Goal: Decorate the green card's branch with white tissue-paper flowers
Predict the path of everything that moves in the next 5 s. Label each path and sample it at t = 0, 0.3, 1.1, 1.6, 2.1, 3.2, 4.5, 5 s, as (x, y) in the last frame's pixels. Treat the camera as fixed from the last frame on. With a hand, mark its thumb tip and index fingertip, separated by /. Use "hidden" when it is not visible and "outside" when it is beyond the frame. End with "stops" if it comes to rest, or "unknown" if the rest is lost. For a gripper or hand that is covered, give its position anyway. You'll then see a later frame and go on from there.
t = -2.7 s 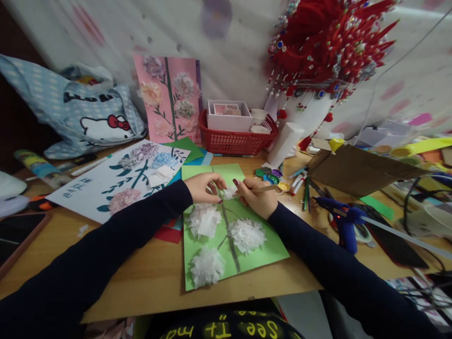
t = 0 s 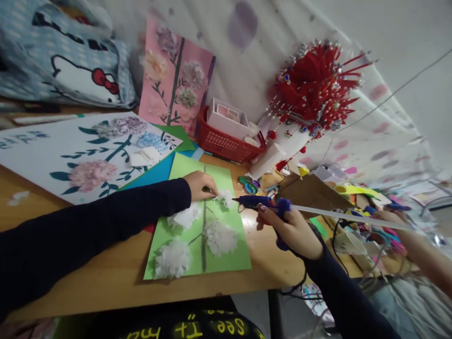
blue hot glue gun: (274, 208) (262, 201) (295, 223) (286, 219) (304, 226) (299, 226) stops
small stack of white tissue squares: (184, 218) (184, 218) (184, 218) (190, 207) (193, 181) (196, 177) (199, 180) (199, 180)
small stack of white tissue squares: (144, 157) (144, 157) (144, 157) (144, 157) (144, 157) (144, 157) (177, 145) (179, 155)
left hand: (214, 196)/(217, 196) (214, 195)/(218, 195) (198, 180)/(201, 180) (195, 200)/(191, 196) (193, 177)/(184, 166) (202, 175)/(188, 175) (174, 143)/(157, 144) (182, 161)/(165, 162)
right hand: (262, 207)/(262, 223) (250, 201)/(251, 217) (282, 221)/(275, 228) (270, 218)/(264, 222) (291, 222)/(286, 229) (219, 217)/(216, 216) (198, 154)/(194, 158) (197, 154)/(209, 157)

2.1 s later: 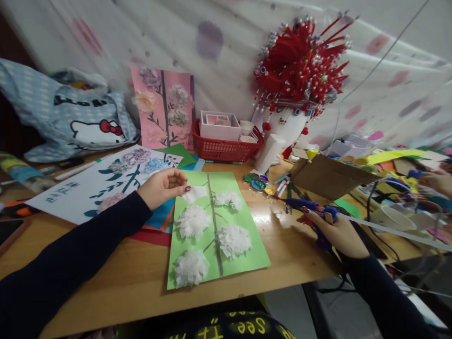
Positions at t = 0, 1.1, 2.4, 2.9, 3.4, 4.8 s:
wooden craft stick: hidden (222, 230) (211, 230) stops
small stack of white tissue squares: (152, 180) (152, 180) (178, 163) (182, 172) (185, 180) (189, 179)
left hand: (192, 190)/(183, 182) (196, 187)/(187, 189) (169, 165)/(157, 169) (179, 178)/(166, 183) (186, 186)/(172, 186) (187, 178)/(183, 181)
right hand: (305, 211)/(303, 220) (226, 221)/(224, 220) (193, 168)/(190, 172) (193, 168)/(204, 168) (184, 178)/(194, 176) unknown

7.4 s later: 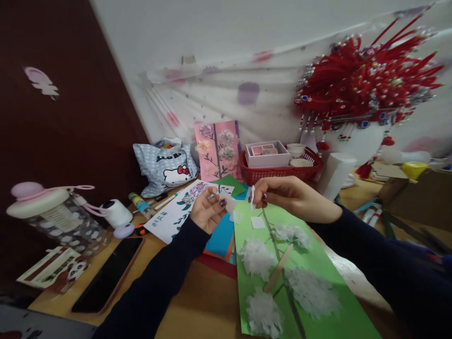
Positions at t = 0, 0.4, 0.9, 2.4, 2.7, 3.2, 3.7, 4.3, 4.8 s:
small stack of white tissue squares: (258, 222) hidden hidden (256, 222) (245, 215) (236, 206) (233, 210) (239, 209) (240, 212)
small stack of white tissue squares: (230, 203) (225, 215) (223, 221) (222, 213) hidden hidden hidden hidden hidden
left hand: (226, 202)/(215, 194) (228, 205)/(228, 205) (225, 220)/(229, 211) (226, 215)/(227, 204) (241, 211)/(237, 207) (240, 209)/(231, 214) (245, 219)/(237, 218) (244, 214)/(238, 218) (240, 208)/(236, 215)
right hand: (259, 196)/(256, 204) (252, 217)/(246, 216) (248, 210)/(245, 205) (258, 220)/(259, 220) (252, 209)/(251, 212) (242, 205)/(249, 213) (241, 215)/(246, 217) (246, 217)/(249, 226) (244, 215)/(247, 224)

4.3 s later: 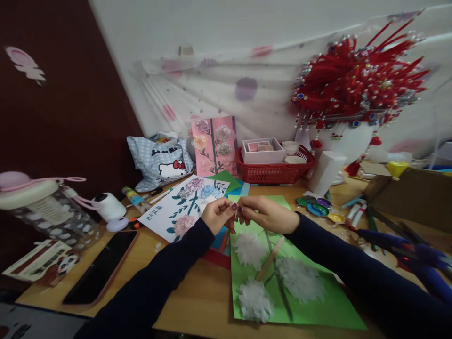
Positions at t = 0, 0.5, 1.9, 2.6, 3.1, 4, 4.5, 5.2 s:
small stack of white tissue squares: (234, 202) (235, 205) (240, 197) (234, 206) (227, 203) (234, 202) (224, 197) (220, 211)
left hand: (240, 207)/(233, 212) (235, 201)/(232, 209) (226, 206)/(221, 208) (232, 200)/(230, 208) (224, 197)/(221, 202) (233, 202)/(233, 202) (224, 195)/(220, 200) (213, 200)/(216, 196)
right hand: (241, 210)/(244, 219) (240, 208)/(242, 217) (249, 198)/(249, 203) (239, 210)/(239, 215) (244, 201)/(244, 206) (240, 206)/(239, 212) (247, 198)/(246, 202) (251, 203)/(244, 204)

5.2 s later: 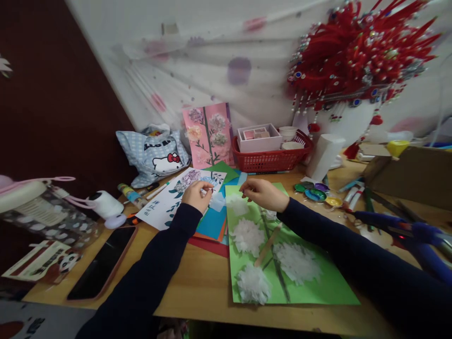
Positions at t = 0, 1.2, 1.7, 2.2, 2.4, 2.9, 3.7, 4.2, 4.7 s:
small stack of white tissue squares: hidden (200, 183) (239, 203) (238, 205) (240, 209) (244, 204) (251, 187) (232, 191) (233, 190)
left hand: (210, 192)/(213, 188) (202, 183)/(200, 186) (234, 206)/(231, 213) (237, 202)/(225, 210) (238, 207)/(226, 214) (235, 202)/(236, 204) (222, 188)/(215, 191) (226, 194)/(223, 196) (219, 187)/(213, 191)
right hand: (248, 192)/(241, 194) (238, 185)/(237, 188) (239, 199)/(234, 190) (237, 200)/(232, 199) (230, 199)/(231, 203) (237, 197)/(234, 197) (249, 192)/(245, 183) (235, 192)/(235, 197) (242, 191)/(239, 196)

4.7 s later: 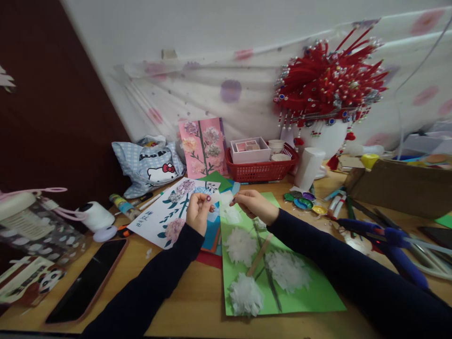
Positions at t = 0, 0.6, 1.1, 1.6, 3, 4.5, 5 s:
small stack of white tissue squares: (226, 200) (224, 203) (222, 204) (213, 207) (224, 204) (243, 204) (236, 211)
left hand: (212, 197)/(206, 200) (214, 205)/(221, 204) (218, 204)/(220, 206) (210, 202)/(210, 207) (226, 210)/(217, 200) (211, 199)/(210, 201) (220, 206)/(223, 199)
right hand: (234, 200)/(232, 205) (231, 202)/(229, 208) (231, 204)/(226, 210) (235, 209)/(232, 213) (228, 205)/(228, 211) (235, 186)/(229, 201) (230, 195)/(224, 205)

